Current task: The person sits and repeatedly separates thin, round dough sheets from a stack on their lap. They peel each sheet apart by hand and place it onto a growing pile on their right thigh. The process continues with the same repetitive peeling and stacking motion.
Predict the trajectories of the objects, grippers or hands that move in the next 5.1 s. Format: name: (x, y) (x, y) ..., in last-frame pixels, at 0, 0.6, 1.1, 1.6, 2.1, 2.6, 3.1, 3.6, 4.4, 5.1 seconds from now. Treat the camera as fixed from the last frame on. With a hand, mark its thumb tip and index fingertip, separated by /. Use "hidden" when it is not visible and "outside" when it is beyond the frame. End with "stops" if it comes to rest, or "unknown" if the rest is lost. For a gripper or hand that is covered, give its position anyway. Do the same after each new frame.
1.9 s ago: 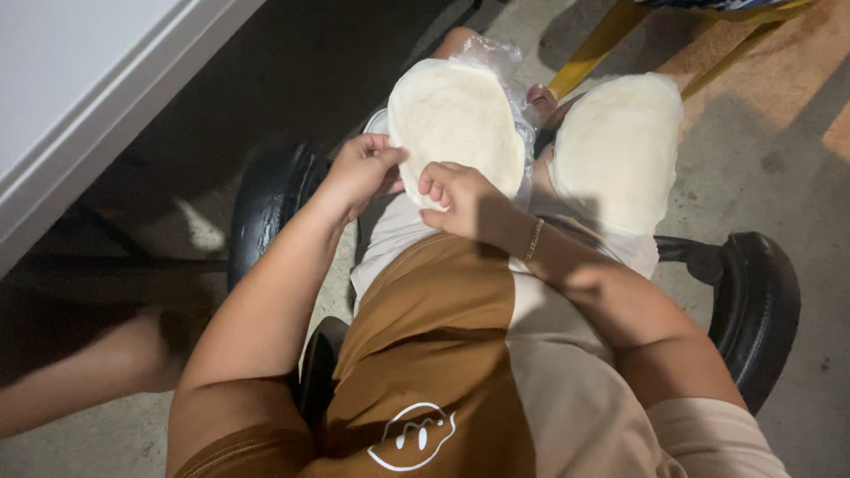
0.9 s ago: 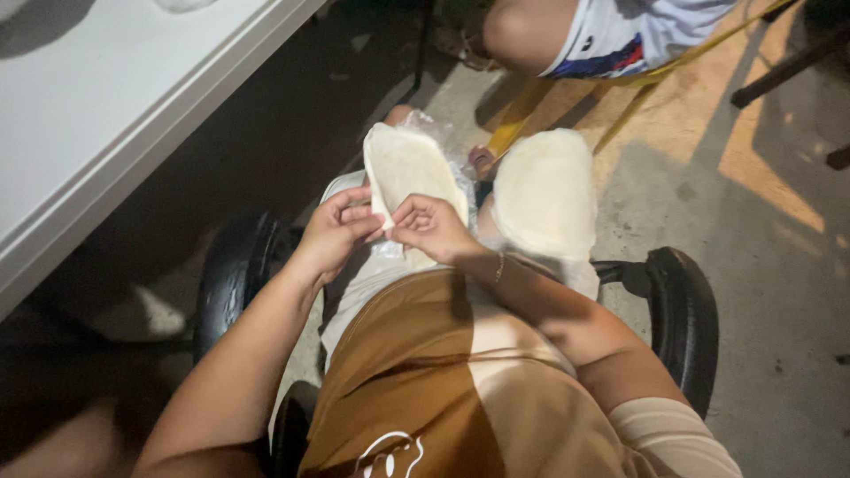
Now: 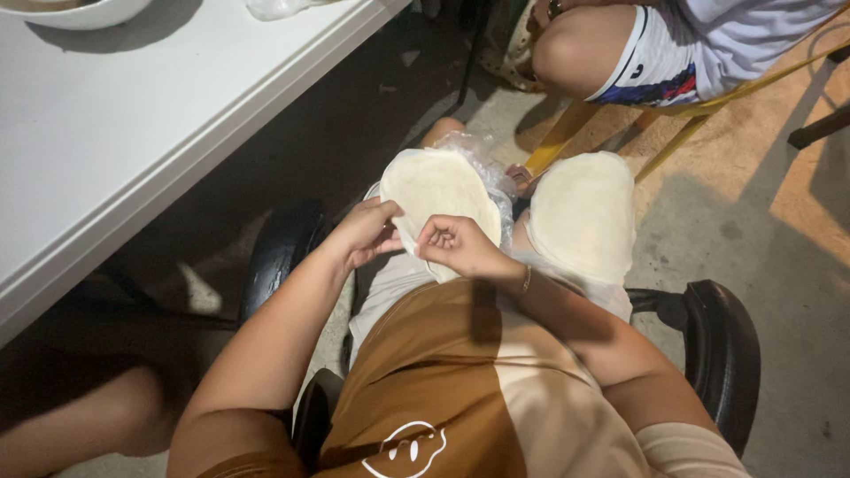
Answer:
stack of round dough sheets: (441, 202) (446, 189) (444, 187) (435, 184) (429, 182) (415, 200) (416, 188) (426, 182) (423, 181) (431, 187)
left hand: (397, 209)/(407, 201) (407, 212)/(411, 208) (408, 209)/(414, 207) (422, 211)/(420, 210) (413, 203)/(412, 199) (393, 196)/(393, 180) (385, 198)/(383, 177) (396, 204)/(405, 197) (412, 209)/(403, 196) (416, 215)/(408, 209)
right hand: (417, 251)/(418, 248) (418, 246)/(420, 212) (429, 226)/(429, 220) (444, 216)/(440, 214) (427, 240)/(433, 216) (429, 268)/(420, 258) (452, 240)/(430, 225) (411, 229)/(412, 197) (430, 215)/(423, 213) (424, 217)/(418, 213)

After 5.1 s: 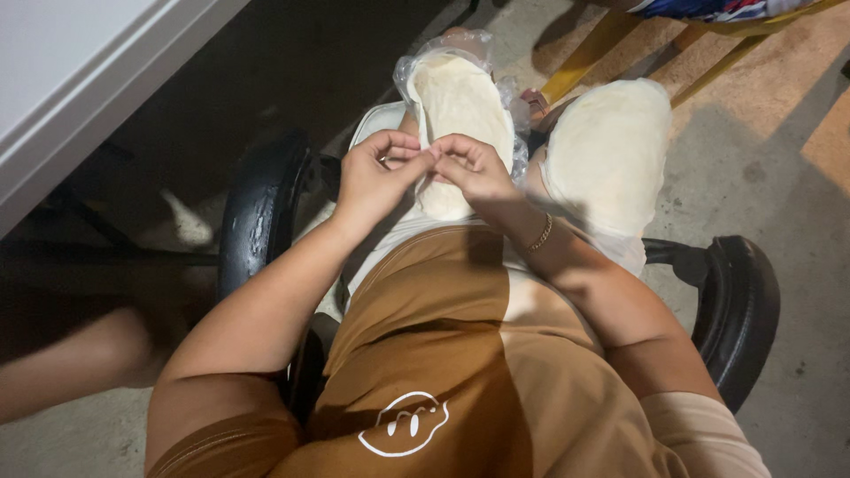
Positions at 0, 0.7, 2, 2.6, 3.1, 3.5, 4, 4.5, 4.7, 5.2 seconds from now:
stack of round dough sheets: (461, 119) (474, 150) stops
thin round dough sheet: (457, 122) (449, 130) (448, 132) (450, 121) (451, 108) (450, 106) (553, 119) (494, 134) (466, 141) (464, 166)
left hand: (427, 157)/(418, 149) (415, 146)/(417, 151) (414, 145)/(408, 120) (413, 148)/(408, 131) (389, 151)/(384, 119) (442, 159)/(435, 121) (466, 187)/(443, 129) (453, 159)/(447, 139) (363, 135)/(414, 155) (414, 199)/(419, 199)
right hand: (436, 160)/(429, 155) (458, 144)/(452, 143) (442, 151)/(442, 144) (435, 157)/(435, 127) (488, 142)/(489, 131) (459, 122)/(468, 115) (613, 69)/(615, 70) outside (462, 205)/(452, 200) (420, 251)/(438, 222)

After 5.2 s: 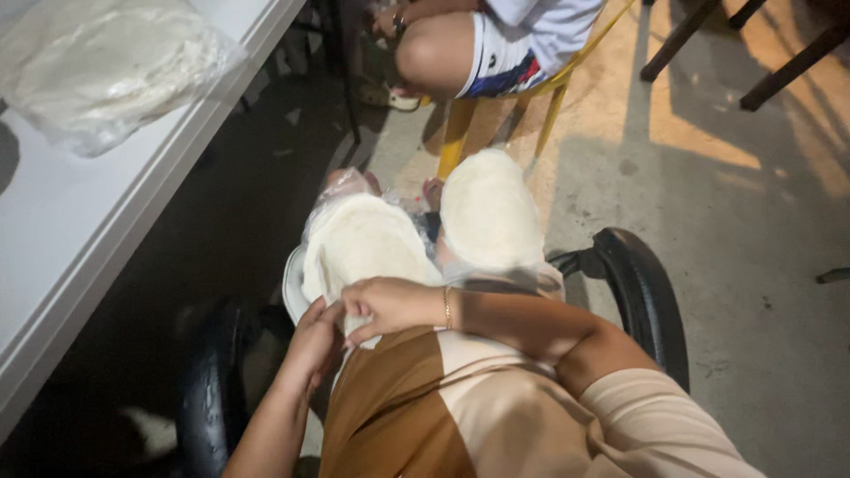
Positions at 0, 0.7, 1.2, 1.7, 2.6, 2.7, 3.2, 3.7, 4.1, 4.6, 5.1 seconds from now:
thin round dough sheet: (365, 259) (322, 268) (292, 275) (299, 289) (303, 300) (302, 298) (298, 284) (310, 281) (319, 239) (441, 176) hidden
thin round dough sheet: hidden hidden hidden hidden hidden hidden (338, 284) (339, 286) (328, 258) (350, 239) (348, 252)
left hand: (339, 303)/(345, 300) (345, 301)/(322, 281) (338, 304)/(322, 278) (334, 303)/(329, 281) (324, 284)/(326, 268) (331, 280)/(318, 262) (317, 265)/(314, 254) (305, 260)/(306, 261) (275, 248)/(278, 250) (277, 254)/(279, 255) (286, 259)/(289, 261)
right hand: (353, 348)/(361, 315) (352, 303)/(344, 297) (359, 270)/(353, 264) (356, 261)/(344, 246) (347, 256)/(341, 244) (343, 256)/(337, 248) (355, 238)/(354, 224) (349, 221)/(352, 219) (406, 149)/(419, 150) (550, 86)/(551, 94) unknown

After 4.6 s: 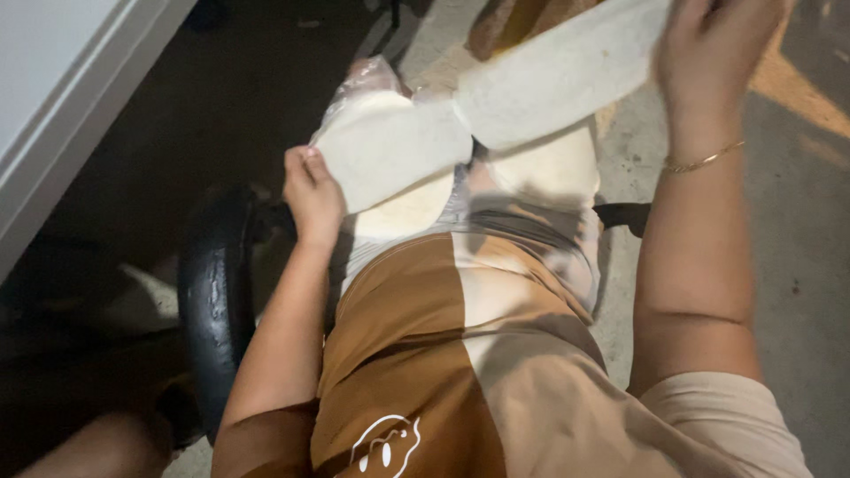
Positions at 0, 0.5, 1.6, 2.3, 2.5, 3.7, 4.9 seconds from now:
thin round dough sheet: (564, 73) hidden (747, 56) (647, 126) (654, 153) (654, 153) hidden
thin round dough sheet: (389, 150) (386, 164) (390, 164) (414, 171) (419, 178) (592, 102) (527, 114)
left hand: (309, 151)/(310, 153) (317, 159)/(319, 162) (320, 154)/(329, 159) (357, 140)/(365, 148) (413, 127)/(412, 131) (565, 74)/(572, 63) (331, 201)/(305, 190)

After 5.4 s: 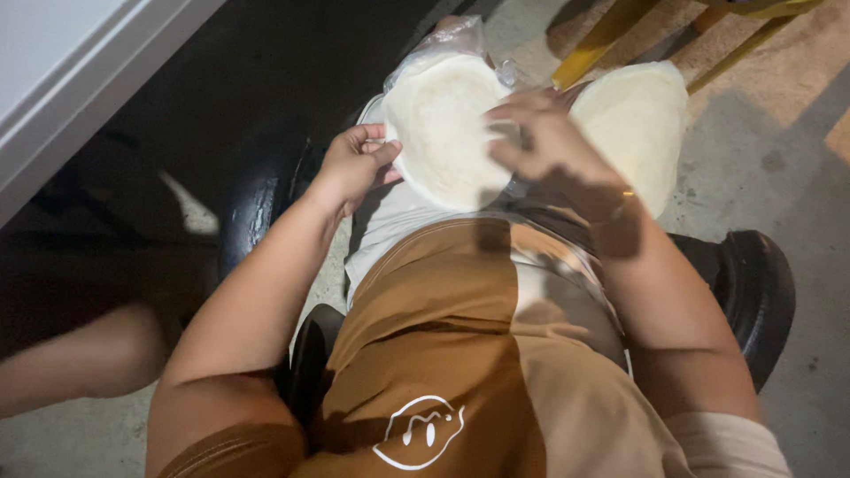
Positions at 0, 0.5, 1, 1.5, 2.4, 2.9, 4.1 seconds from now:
thin round dough sheet: (449, 130) (442, 110) (451, 113) (456, 111) (443, 95) (444, 101) (463, 107)
left hand: (395, 144)/(395, 136) (395, 135)/(398, 124) (412, 156)/(408, 117) (418, 155)/(414, 116) (404, 152)/(396, 107) (404, 134)/(398, 111) (399, 147)/(410, 108)
right hand: (491, 151)/(488, 119) (418, 168)/(418, 159) (434, 161)/(425, 154) (435, 152)/(434, 149) (448, 136)/(447, 131) (436, 140)/(430, 124) (483, 102)/(487, 89)

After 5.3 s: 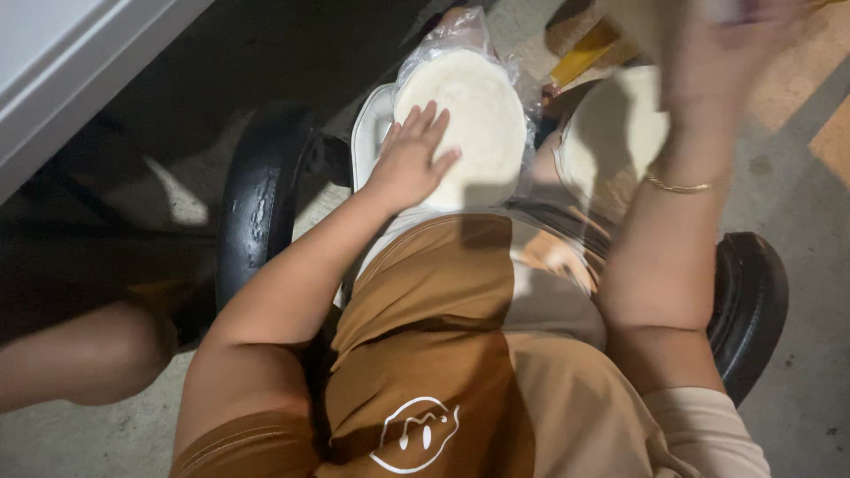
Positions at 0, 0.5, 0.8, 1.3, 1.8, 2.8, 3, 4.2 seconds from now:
thin round dough sheet: (640, 27) (453, 125) (455, 120) (458, 115) (465, 120) (468, 120) (465, 129) (468, 133)
left hand: (453, 145)/(439, 113) (395, 118)/(402, 111) (426, 128)/(425, 109) (433, 120)/(429, 119) (437, 130)/(442, 125) (447, 138)/(451, 134) (441, 135)/(445, 130) (463, 142)/(467, 119)
right hand: (651, 6)/outside (497, 168)/(484, 168) (465, 138)/(453, 118) (439, 157)/(437, 132) (464, 132)/(458, 118) (473, 122)/(476, 107) (473, 119)/(473, 110) (486, 123)/(487, 99)

